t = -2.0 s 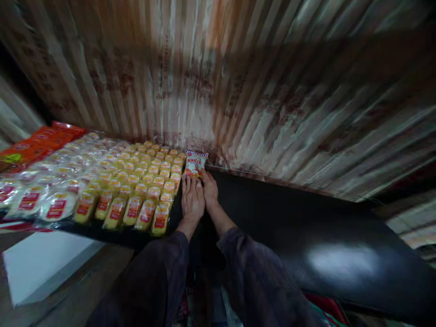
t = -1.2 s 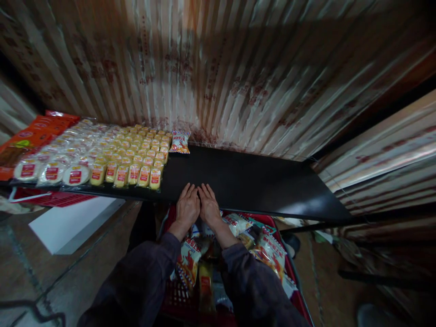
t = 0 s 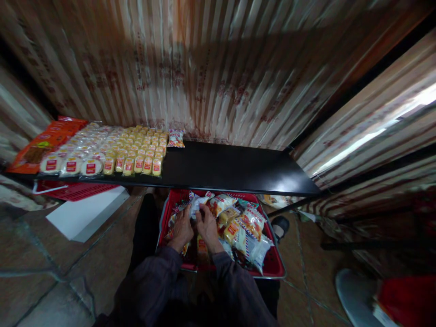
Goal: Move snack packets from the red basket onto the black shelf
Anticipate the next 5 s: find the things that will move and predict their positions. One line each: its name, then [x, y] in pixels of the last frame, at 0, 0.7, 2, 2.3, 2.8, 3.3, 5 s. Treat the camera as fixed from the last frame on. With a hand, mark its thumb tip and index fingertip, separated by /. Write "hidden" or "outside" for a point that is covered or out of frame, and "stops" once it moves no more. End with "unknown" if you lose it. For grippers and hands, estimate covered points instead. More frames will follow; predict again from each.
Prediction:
white snack packet with striped edges: [197, 207] [194, 205] [193, 209] [191, 206] [188, 208] [191, 210] [186, 209]
left hand: [194, 222]/[190, 205] [195, 210]/[195, 211] [183, 204]/[185, 204] [181, 203]/[183, 202] [184, 204]/[183, 201] [180, 201]/[186, 202] [183, 204]/[187, 205]
right hand: [198, 211]/[198, 205] [204, 209]/[203, 203] [206, 209]/[205, 213] [197, 215]/[199, 220] [200, 214]/[197, 211] [200, 216]/[196, 213] [187, 232]/[186, 214]

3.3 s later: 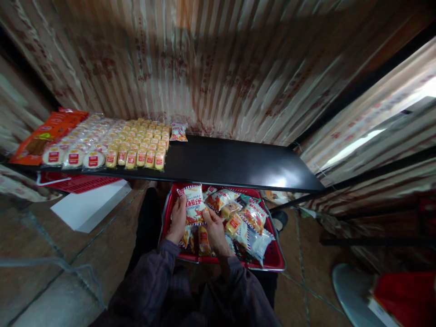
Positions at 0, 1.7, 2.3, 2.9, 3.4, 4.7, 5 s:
white snack packet with striped edges: [194, 204] [189, 203] [186, 201] [187, 199] [196, 200] [198, 176] [193, 171]
left hand: [183, 195]/[189, 197] [187, 199]/[190, 199] [180, 197]/[188, 196] [176, 194]/[189, 193] [191, 197]/[191, 194] [191, 178]/[189, 171] [188, 174]/[185, 167]
right hand: [204, 210]/[199, 208] [191, 226]/[190, 208] [189, 222]/[189, 210] [189, 212]/[195, 199] [193, 210]/[202, 197] [200, 180]/[201, 176] [197, 173]/[194, 172]

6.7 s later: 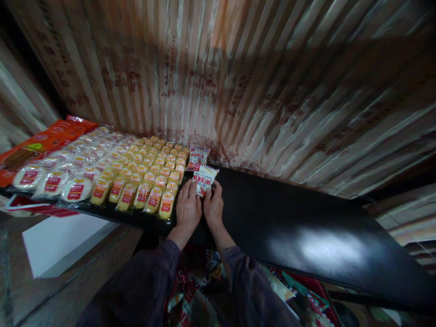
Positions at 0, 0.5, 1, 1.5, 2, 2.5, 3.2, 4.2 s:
white snack packet with striped edges: [204, 182] [201, 173] [199, 170] [198, 168] [197, 168] [197, 168] [198, 168] [196, 173]
left hand: [196, 196]/[197, 182] [196, 191]/[198, 179] [195, 192]/[196, 176] [194, 192]/[197, 176] [195, 192]/[196, 176] [194, 192]/[197, 176] [194, 192]/[198, 176] [202, 207]/[208, 204]
right hand: [209, 189]/[212, 181] [207, 181]/[210, 178] [204, 178]/[206, 176] [201, 178]/[206, 172] [200, 179]/[204, 170] [200, 179]/[203, 171] [200, 180]/[202, 172] [212, 207]/[211, 199]

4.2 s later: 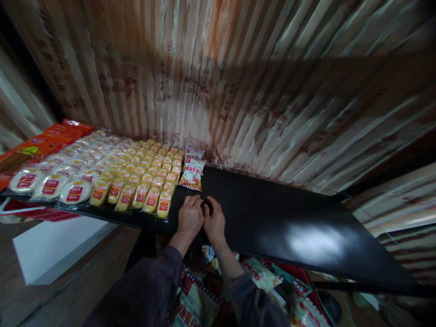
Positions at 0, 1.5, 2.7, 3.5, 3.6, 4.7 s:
white and orange snack packet: [193, 305] [194, 305] [189, 309] [177, 305] stops
left hand: [197, 206]/[203, 202] [190, 312]/[190, 285] [186, 326]/[178, 293] outside outside outside/[206, 313]
right hand: [207, 205]/[205, 198] [215, 309]/[206, 296] [212, 305]/[207, 288] outside/[208, 324] outside/[209, 319] [213, 310]/[213, 294]

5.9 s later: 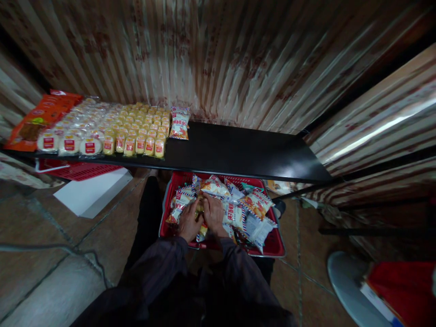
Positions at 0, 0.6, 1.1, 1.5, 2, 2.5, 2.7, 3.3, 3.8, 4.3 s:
small yellow wrapped cake: [200, 207] [198, 201] [196, 193] [193, 189] [187, 189] [181, 188] [180, 190] [173, 185] [171, 185] [158, 180]
left hand: [200, 215]/[200, 201] [194, 199]/[196, 199] [192, 191]/[194, 196] [192, 192]/[192, 191] [189, 192]/[188, 190] unknown
right hand: [207, 200]/[203, 194] [205, 202]/[200, 195] [202, 197]/[199, 192] [199, 195]/[197, 190] [193, 198]/[192, 192] [189, 201]/[184, 196] [188, 200]/[182, 197] [180, 196]/[180, 190] [176, 196]/[177, 188] [164, 193]/[166, 186]

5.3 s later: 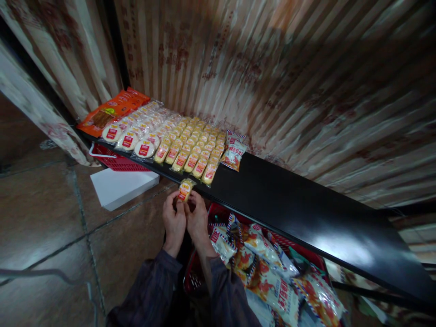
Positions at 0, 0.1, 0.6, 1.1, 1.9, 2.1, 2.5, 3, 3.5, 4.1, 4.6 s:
small yellow wrapped cake: [185, 191] [185, 187] [188, 173] [190, 168] [191, 164] [195, 157] stops
left hand: [180, 200]/[180, 193] [181, 197]/[181, 190] [181, 184]/[184, 175] [183, 178]/[186, 171] [188, 174]/[187, 169] [188, 172]/[188, 164] [192, 167]/[187, 153] [194, 162]/[189, 148] stops
right hand: [185, 202]/[188, 192] [186, 199]/[189, 189] [189, 186]/[193, 174] [191, 183]/[193, 171] [205, 180]/[204, 171] [211, 174]/[219, 163] [203, 167]/[212, 156] [201, 167]/[207, 156] [200, 167]/[206, 156] [202, 167]/[211, 157] [213, 180]/[224, 171]

